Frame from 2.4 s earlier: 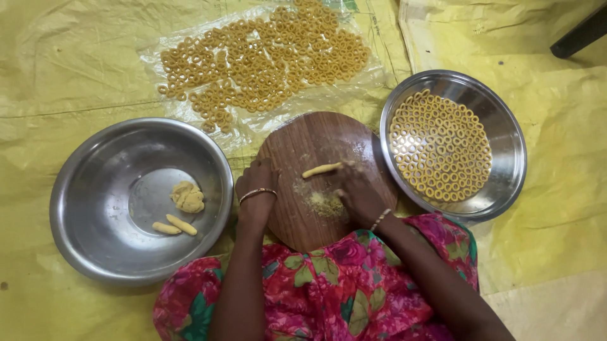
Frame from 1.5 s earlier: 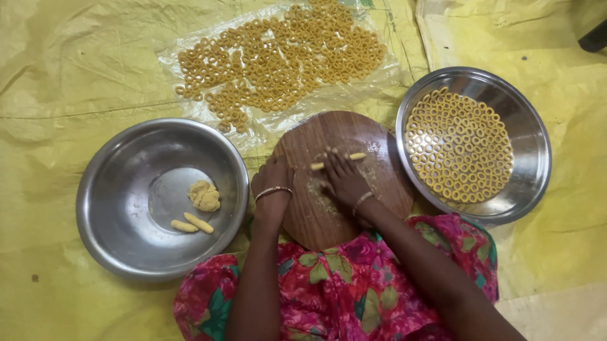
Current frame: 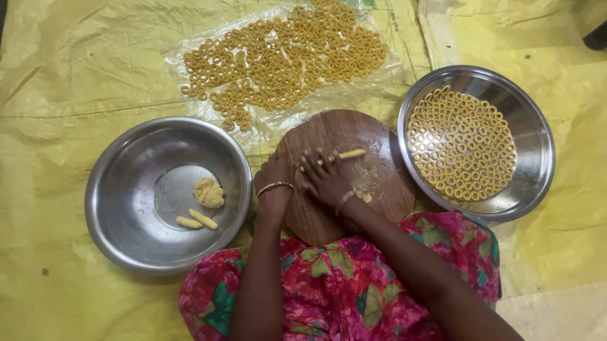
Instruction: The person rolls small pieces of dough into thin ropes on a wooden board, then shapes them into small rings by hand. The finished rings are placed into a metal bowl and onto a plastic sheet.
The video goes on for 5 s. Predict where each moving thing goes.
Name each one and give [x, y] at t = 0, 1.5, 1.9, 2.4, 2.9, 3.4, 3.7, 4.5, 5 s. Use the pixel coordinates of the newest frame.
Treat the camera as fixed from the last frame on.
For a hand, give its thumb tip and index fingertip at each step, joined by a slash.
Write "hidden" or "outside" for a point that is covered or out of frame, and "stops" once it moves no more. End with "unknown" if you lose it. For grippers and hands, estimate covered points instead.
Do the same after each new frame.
yellow dough rope: [334, 158] [330, 159] [330, 156] [332, 163] [332, 170] [332, 171] [332, 159] [334, 172] [336, 167]
right hand: [305, 185]/[303, 160] [299, 190]/[296, 170] [297, 181]/[293, 161] [302, 191]/[299, 167] [305, 200]/[304, 175] [305, 205]/[307, 176] [300, 181]/[302, 153] [312, 206]/[316, 177] [315, 195]/[315, 168]

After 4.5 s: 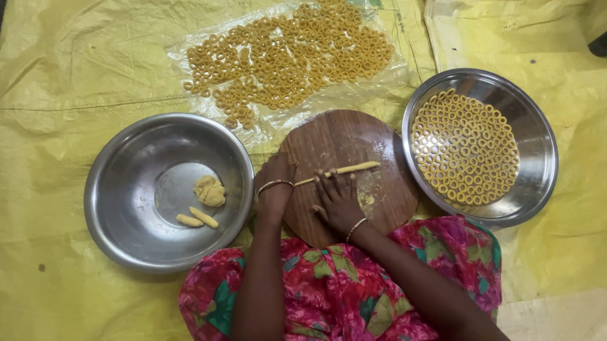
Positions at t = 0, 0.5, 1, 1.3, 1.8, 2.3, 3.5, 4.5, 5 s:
yellow dough rope: [336, 172] [338, 168] [335, 160] [339, 165] [340, 171] [340, 174] [342, 174] [341, 163] [343, 158]
right hand: [313, 206]/[317, 177] [316, 195]/[317, 168] [313, 181]/[317, 154] [317, 190]/[323, 162] [324, 200]/[328, 172] [329, 206]/[331, 178] [335, 203]/[340, 174] [333, 180]/[340, 154] [335, 166]/[339, 140]

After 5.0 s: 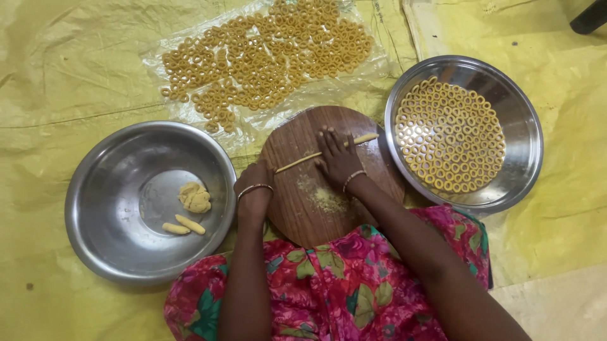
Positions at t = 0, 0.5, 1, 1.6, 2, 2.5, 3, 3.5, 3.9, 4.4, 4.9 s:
yellow dough rope: [325, 152] [328, 161] [332, 165] [331, 163] [332, 162] [328, 153] [325, 162] [309, 175] [309, 168] [311, 172] [314, 176]
left hand: [275, 167]/[266, 171] [275, 167]/[266, 172] [277, 166]/[269, 168] [277, 167]/[268, 169] [276, 167]/[268, 170] [279, 174]/[272, 160] [277, 180]/[277, 166] [255, 174]/[255, 172] [254, 174]/[253, 170] [253, 169]/[254, 167] [253, 163]/[255, 164]
right hand: [317, 161]/[320, 133] [326, 179]/[325, 153] [330, 189]/[334, 160] [331, 183]/[335, 154] [335, 184]/[341, 154] [325, 163]/[334, 134] [364, 155]/[364, 149] [338, 170]/[333, 160] [307, 191]/[306, 163] [311, 194]/[316, 165] [319, 202]/[320, 172]

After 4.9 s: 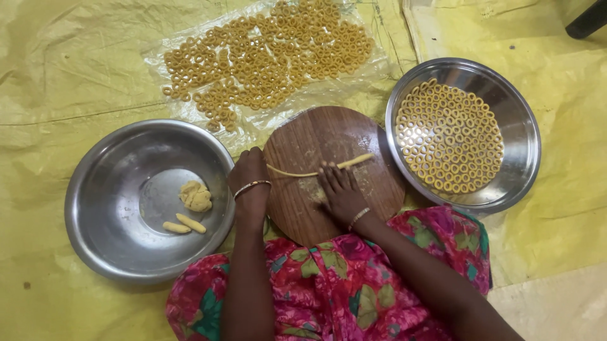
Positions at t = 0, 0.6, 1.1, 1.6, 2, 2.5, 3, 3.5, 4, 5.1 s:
yellow dough rope: [318, 173] [318, 168] [321, 168] [324, 169] [321, 164] [320, 159] [322, 160] [324, 165] [324, 167] [320, 158]
right hand: [322, 200]/[323, 170] [316, 186]/[322, 156] [322, 186]/[328, 158] [330, 194]/[335, 164] [330, 181]/[335, 153] [326, 168]/[329, 143] [329, 170]/[336, 144] [337, 184]/[344, 156] [357, 173]/[356, 158] [337, 164]/[346, 139]

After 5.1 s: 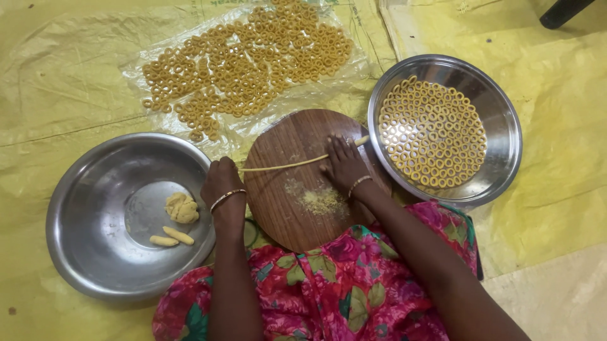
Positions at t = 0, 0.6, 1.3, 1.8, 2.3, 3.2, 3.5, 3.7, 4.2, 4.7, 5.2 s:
yellow dough rope: [303, 163] [303, 163] [304, 168] [298, 163] [297, 160] [304, 163] [319, 161] [317, 166] [310, 165] [321, 161] [325, 161]
left hand: [233, 168]/[232, 168] [231, 166]/[231, 167] [227, 165]/[228, 167] [221, 169]/[223, 170] [222, 170]/[223, 170] [245, 162]/[242, 162] [254, 161]/[270, 168] [256, 168]/[272, 176] [267, 187]/[270, 193] [284, 173]/[286, 170] [294, 167]/[295, 166]
right hand: [322, 167]/[330, 142] [325, 166]/[333, 139] [339, 184]/[345, 157] [331, 170]/[339, 143] [329, 157]/[338, 129] [354, 148]/[357, 129] [280, 192]/[277, 176] [275, 194]/[269, 179] [283, 214]/[283, 204] [315, 176]/[310, 169] [313, 173]/[310, 168]

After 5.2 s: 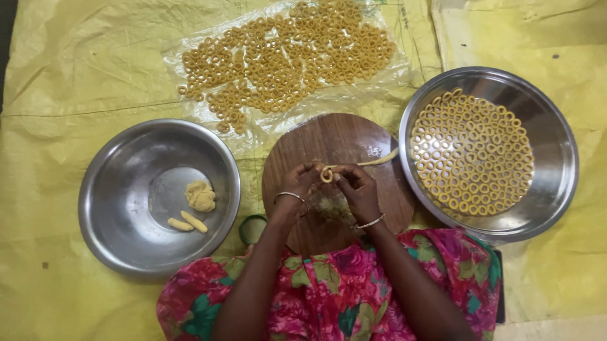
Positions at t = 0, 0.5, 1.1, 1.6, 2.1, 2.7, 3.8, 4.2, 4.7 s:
small dough ring: hidden hidden hidden hidden hidden [325, 175] [296, 174] hidden hidden
left hand: [318, 167]/[320, 166] [323, 170]/[323, 168] [324, 177]/[320, 170] [318, 172]/[319, 164] [317, 165]/[318, 162] [324, 172]/[321, 171] [293, 170]/[294, 167] [311, 174]/[309, 178] [315, 169]/[315, 166]
right hand: [336, 176]/[334, 171] [331, 177]/[330, 171] [330, 180]/[326, 170] [333, 175]/[331, 170] [332, 174]/[330, 171] [335, 171]/[332, 170] [341, 167]/[340, 159] [344, 169]/[344, 161] [337, 180]/[336, 172]

